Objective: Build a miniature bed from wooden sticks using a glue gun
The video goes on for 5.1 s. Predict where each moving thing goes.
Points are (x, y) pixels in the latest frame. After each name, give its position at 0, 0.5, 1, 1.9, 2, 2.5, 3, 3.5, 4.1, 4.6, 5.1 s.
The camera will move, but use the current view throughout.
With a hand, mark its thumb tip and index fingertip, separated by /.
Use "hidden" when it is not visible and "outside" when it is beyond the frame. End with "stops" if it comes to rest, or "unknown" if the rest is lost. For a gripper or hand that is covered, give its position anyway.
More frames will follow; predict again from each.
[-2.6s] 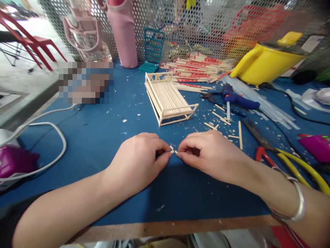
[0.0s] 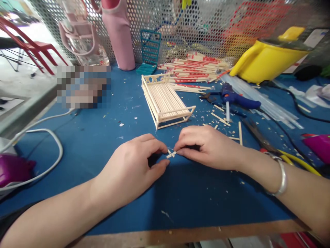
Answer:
tiny wooden stick piece: (174, 153) (171, 151) (172, 152) (181, 155) (181, 155) (178, 153) (172, 152) stops
left hand: (165, 159)/(167, 155) (166, 157)/(166, 161) (165, 159)/(165, 164) (166, 158)/(165, 163) (166, 157)/(164, 162) (166, 157)/(164, 159) (166, 157)/(164, 160) (165, 158)/(165, 159) (164, 158)/(167, 162) stops
right hand: (179, 150)/(175, 152) (176, 147)/(173, 151) (178, 149)/(174, 154) (183, 149)/(181, 154) (185, 151)/(180, 154) (182, 151)/(180, 155) (176, 150)/(175, 153) (184, 150)/(175, 150) (179, 156)/(176, 160) stops

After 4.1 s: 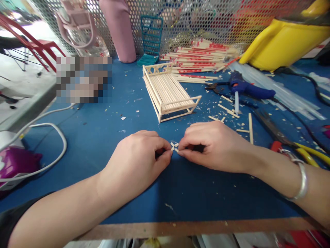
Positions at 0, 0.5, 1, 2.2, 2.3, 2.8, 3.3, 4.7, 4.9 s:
left hand: (168, 151)/(170, 156) (169, 151)/(172, 155) (169, 151)/(170, 155) (168, 150)/(170, 156) (168, 151)/(170, 156) (168, 151)/(169, 156) (168, 150)/(170, 156) (170, 143)/(174, 143) (170, 143)/(175, 141)
right hand: (183, 150)/(181, 154) (182, 151)/(182, 153) (183, 150)/(181, 154) (182, 149)/(184, 153) (183, 148)/(185, 153) (177, 153)/(178, 152) (181, 151)/(186, 151) (185, 143)/(178, 145) (186, 143)/(177, 145)

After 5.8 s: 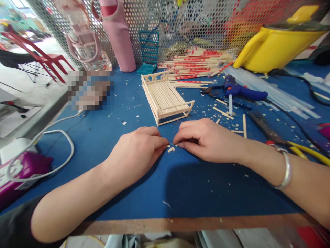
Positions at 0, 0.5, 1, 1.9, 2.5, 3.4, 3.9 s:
left hand: (164, 146)/(169, 148) (168, 154)/(165, 155) (167, 151)/(164, 157) (167, 143)/(171, 145) (167, 149)/(167, 150) (153, 146)/(160, 146) (168, 157)/(167, 150)
right hand: (182, 142)/(174, 147) (175, 142)/(173, 147) (177, 144)/(171, 147) (177, 143)/(173, 146) (183, 151)/(181, 150) (210, 130)/(197, 132) (181, 149)/(174, 142)

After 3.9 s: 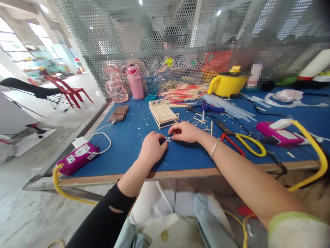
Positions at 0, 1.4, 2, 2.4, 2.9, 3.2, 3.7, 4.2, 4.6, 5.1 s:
left hand: (166, 141)/(166, 140) (165, 139)/(165, 141) (166, 140)/(166, 141) (158, 134)/(158, 133) (168, 144)/(164, 141) (168, 142)/(165, 140) (164, 138)/(166, 141) (163, 136)/(166, 137) (165, 136)/(168, 138) (161, 135)/(166, 136)

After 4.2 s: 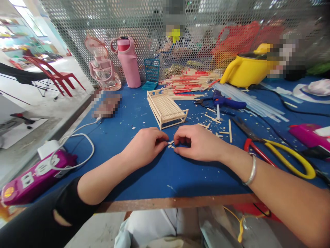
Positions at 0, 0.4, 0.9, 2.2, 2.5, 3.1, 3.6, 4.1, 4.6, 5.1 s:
miniature wooden stick bed: (167, 108) (167, 108) (167, 108) (167, 108) (167, 108) (167, 108) (167, 108) (167, 108) (169, 108) (173, 102)
left hand: (164, 142)/(169, 143) (168, 141)/(171, 144) (163, 141)/(169, 142) (166, 147)/(165, 151) (165, 145)/(166, 147) (149, 112)/(148, 110) unknown
right hand: (178, 147)/(178, 146) (178, 145)/(174, 148) (180, 144)/(174, 144) (175, 142)/(172, 144) (183, 144)/(178, 145) (198, 137)/(188, 121) unknown

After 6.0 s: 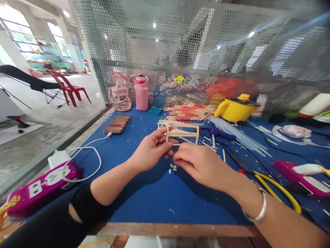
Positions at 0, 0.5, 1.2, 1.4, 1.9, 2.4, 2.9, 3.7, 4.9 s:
miniature wooden stick bed: (179, 133) (178, 135) (174, 131) (172, 133) (171, 133) (179, 135) (183, 140) (183, 141) (179, 138)
left hand: (176, 143)/(174, 129) (174, 142)/(173, 127) (176, 144)/(172, 128) (176, 145)/(175, 130) (174, 138)/(177, 135) (175, 137)/(177, 136) (179, 141)/(181, 139) (178, 145)/(181, 141) (175, 144)/(175, 140)
right hand: (176, 162)/(174, 166) (177, 169)/(176, 170) (182, 135)/(178, 136) (176, 133)/(175, 136) (172, 136)/(172, 138) (192, 137)/(188, 118) (181, 140)/(176, 125) (179, 144)/(176, 129) (174, 143)/(172, 142)

